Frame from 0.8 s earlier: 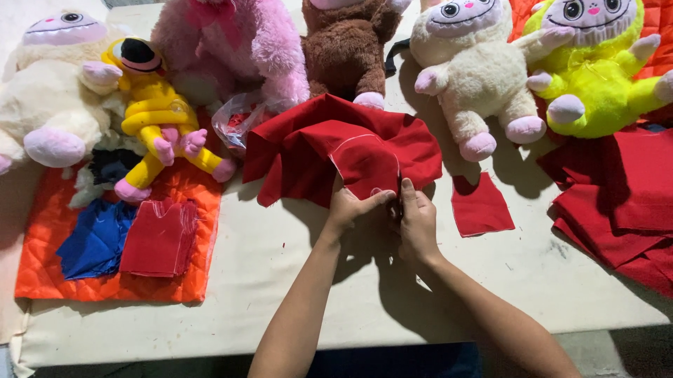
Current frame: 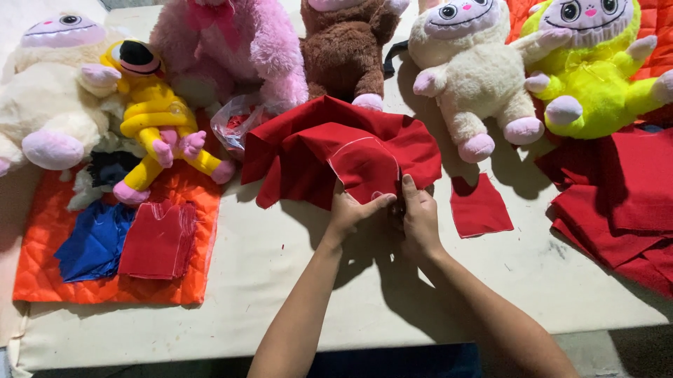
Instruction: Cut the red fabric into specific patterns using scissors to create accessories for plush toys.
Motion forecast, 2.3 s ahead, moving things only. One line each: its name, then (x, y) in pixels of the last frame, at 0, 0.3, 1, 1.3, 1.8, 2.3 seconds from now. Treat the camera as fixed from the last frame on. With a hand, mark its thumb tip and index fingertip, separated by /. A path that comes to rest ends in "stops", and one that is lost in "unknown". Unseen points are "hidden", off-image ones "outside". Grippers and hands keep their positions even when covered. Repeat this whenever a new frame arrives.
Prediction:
left hand: (397, 189)/(380, 176) (397, 196)/(378, 174) (395, 195)/(373, 176) (389, 203)/(372, 173) stops

